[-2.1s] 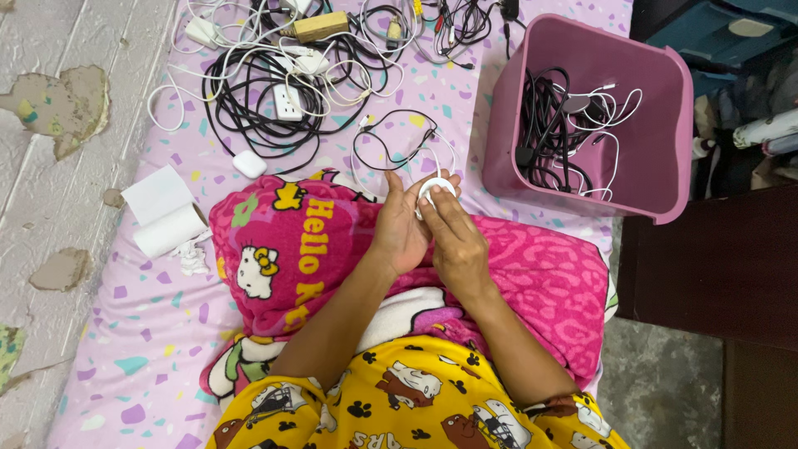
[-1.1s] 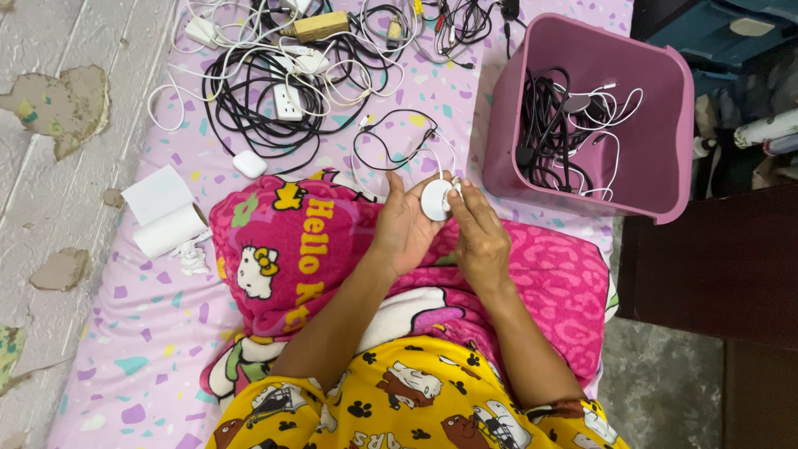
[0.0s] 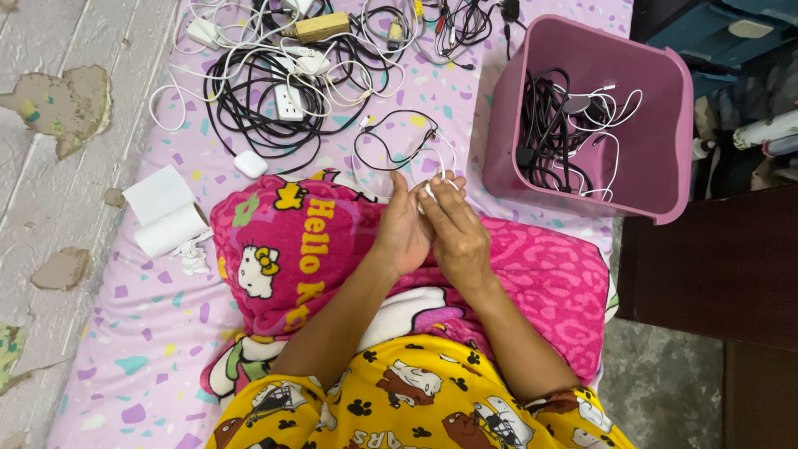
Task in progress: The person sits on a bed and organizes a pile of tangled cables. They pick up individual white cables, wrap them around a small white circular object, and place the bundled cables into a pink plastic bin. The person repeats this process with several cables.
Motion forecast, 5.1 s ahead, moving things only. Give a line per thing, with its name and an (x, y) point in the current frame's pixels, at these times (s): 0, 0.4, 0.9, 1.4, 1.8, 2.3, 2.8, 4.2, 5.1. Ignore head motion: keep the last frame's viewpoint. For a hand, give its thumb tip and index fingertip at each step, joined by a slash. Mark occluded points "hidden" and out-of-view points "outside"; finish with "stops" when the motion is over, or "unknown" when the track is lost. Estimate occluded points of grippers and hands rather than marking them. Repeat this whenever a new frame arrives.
small crumpled white tissue: (428, 190) (447, 184) (446, 200) (424, 197) (443, 178) (449, 198) (427, 186) (449, 181) (459, 191)
right hand: (437, 214)/(425, 191) (463, 207)/(448, 180) (464, 230)/(446, 197) (427, 220)/(421, 199) (451, 198)/(442, 173) (463, 226)/(445, 197) (431, 211)/(424, 189) (465, 208)/(450, 179) (458, 202)/(466, 183)

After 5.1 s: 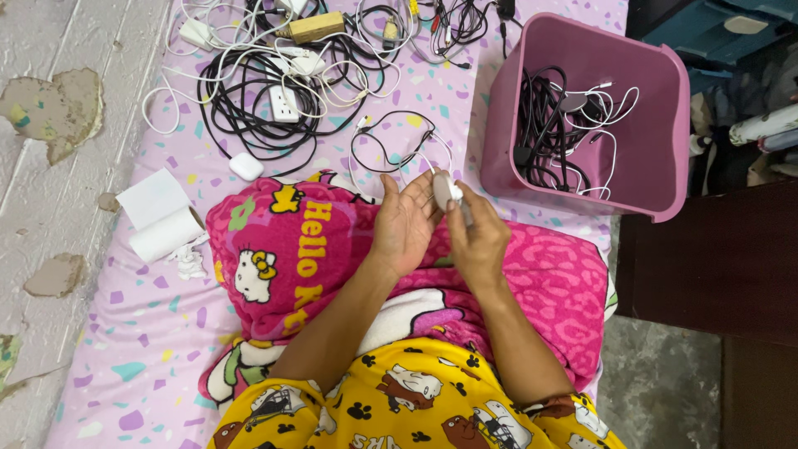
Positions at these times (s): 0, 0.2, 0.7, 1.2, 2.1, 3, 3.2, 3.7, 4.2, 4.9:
white round charging puck with cable: (443, 192) (439, 199) (428, 208) stops
small crumpled white tissue: (455, 192) (454, 224) (439, 239) (438, 247) (439, 203) (420, 191) (443, 192) (439, 221) (426, 196) (435, 205)
left hand: (381, 176)/(439, 171) (386, 176)/(436, 166) (395, 175)/(433, 162) (394, 175)/(439, 167) (399, 174)/(438, 167) (374, 177)/(439, 169) (373, 176)/(440, 169) (375, 174)/(437, 168) (380, 179)/(444, 173) (374, 172)/(435, 167)
right hand: (454, 203)/(462, 183) (461, 198)/(451, 195) (445, 217)/(443, 231) (437, 230)/(442, 242) (438, 222)/(434, 202) (426, 211)/(419, 193) (437, 208)/(435, 187) (443, 246)/(428, 212) (433, 221)/(419, 195) (449, 242)/(432, 210)

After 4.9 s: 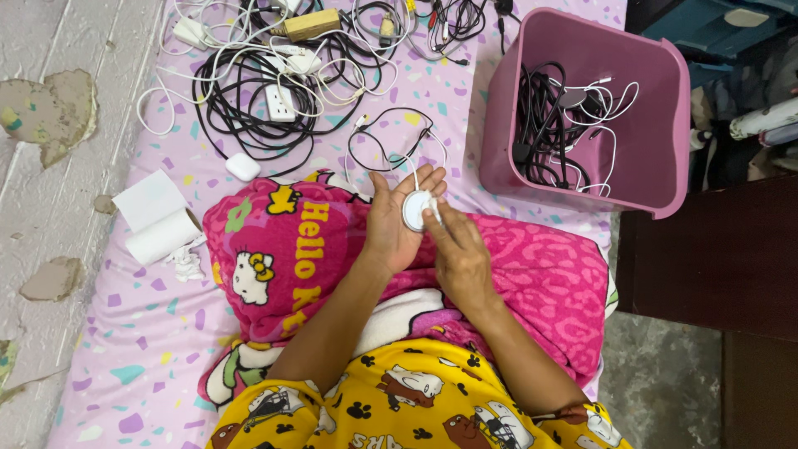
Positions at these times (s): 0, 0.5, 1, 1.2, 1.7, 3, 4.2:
small crumpled white tissue: (430, 205) (413, 197) (433, 207) (419, 220) (413, 194) (426, 187) (423, 187)
right hand: (445, 241)/(427, 210) (425, 227)/(412, 200) (445, 236)/(429, 207) (437, 246)/(417, 216) (426, 226)/(411, 199) (438, 215)/(424, 188) (434, 217)/(421, 188)

